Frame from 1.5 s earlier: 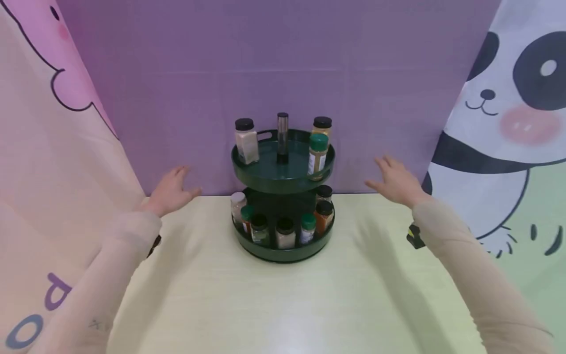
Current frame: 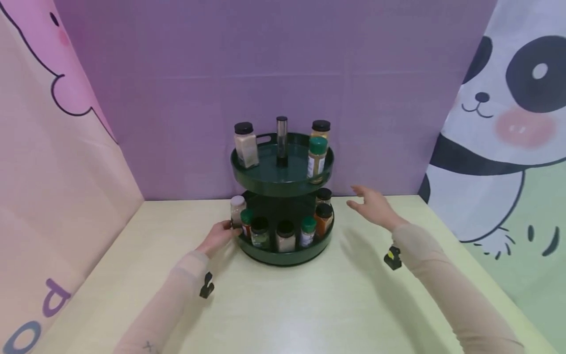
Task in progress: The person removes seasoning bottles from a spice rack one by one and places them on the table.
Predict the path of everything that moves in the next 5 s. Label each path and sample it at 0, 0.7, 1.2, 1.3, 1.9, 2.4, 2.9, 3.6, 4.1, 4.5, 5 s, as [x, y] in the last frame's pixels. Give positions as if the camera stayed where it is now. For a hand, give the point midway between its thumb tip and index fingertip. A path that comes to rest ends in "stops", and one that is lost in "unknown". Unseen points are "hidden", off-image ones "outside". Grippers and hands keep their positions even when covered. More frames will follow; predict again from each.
black-lidded jar of gray-brown seasoning: [323, 200] [323, 200] [323, 200] [322, 199] [323, 200] [323, 200] [324, 196] [330, 189] [338, 188] [344, 187] [354, 188]
right hand: [351, 193] [336, 191] [324, 194] [323, 196] [325, 201] [323, 202] [321, 197] [327, 190] [336, 186] [342, 185] [352, 185]

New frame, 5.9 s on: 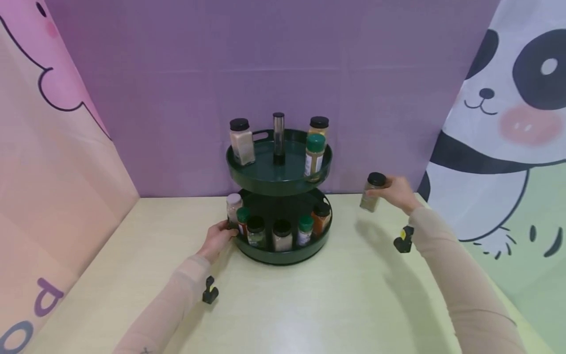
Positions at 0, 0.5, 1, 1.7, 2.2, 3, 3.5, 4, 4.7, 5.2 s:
black-lidded jar of gray-brown seasoning: [372, 192] [382, 196] [387, 199] [391, 205] [391, 210] [388, 215] stops
right hand: [371, 189] [380, 190] [386, 193] [390, 201] [389, 206] [388, 211] stops

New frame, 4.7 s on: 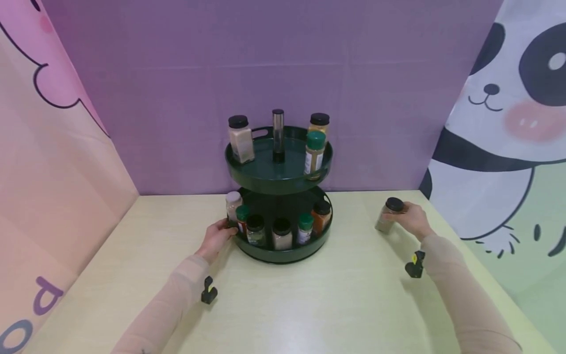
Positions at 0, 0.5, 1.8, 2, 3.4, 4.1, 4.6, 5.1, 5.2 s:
right hand: [390, 211] [390, 211] [393, 203] [394, 201] [368, 190] [349, 196] [338, 204] [329, 211] [327, 211]

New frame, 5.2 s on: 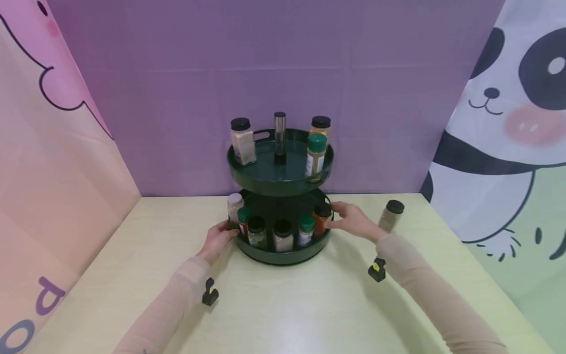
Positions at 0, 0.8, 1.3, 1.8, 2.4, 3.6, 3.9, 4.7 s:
black-lidded jar of orange seasoning: [321, 219] [322, 219] [322, 219] [322, 219] [323, 218] [326, 210] [327, 208] [333, 206]
right hand: [328, 213] [320, 219] [320, 218] [320, 217] [321, 216] [322, 205] [324, 203] [331, 202]

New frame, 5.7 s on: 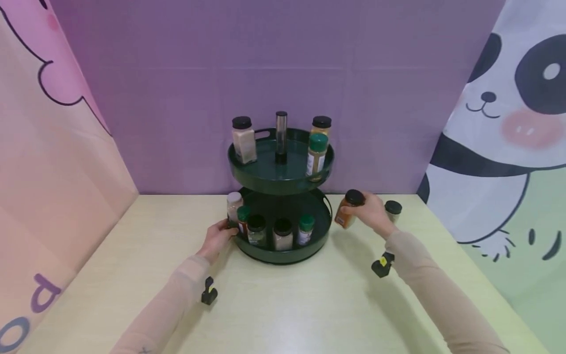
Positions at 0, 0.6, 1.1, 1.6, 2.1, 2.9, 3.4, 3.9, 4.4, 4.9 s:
black-lidded jar of orange seasoning: [349, 209] [360, 216] [367, 220] [374, 225] [382, 230] [393, 233] [399, 234] [404, 234] stops
right hand: [347, 204] [360, 212] [366, 216] [374, 219] [380, 224] [391, 227] [397, 228] [402, 229] stops

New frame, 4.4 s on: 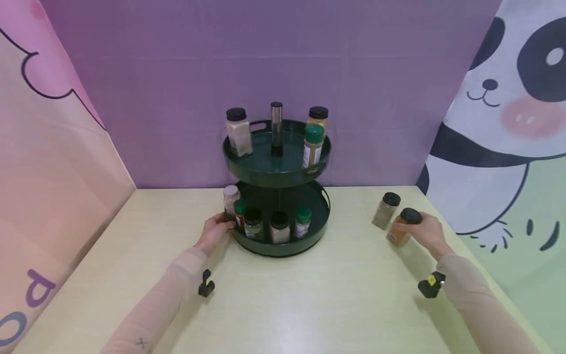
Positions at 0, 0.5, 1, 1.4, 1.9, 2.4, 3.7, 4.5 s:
right hand: [401, 221] [403, 221] [402, 221] [402, 223] [401, 223] [400, 222] [410, 202] [382, 189]

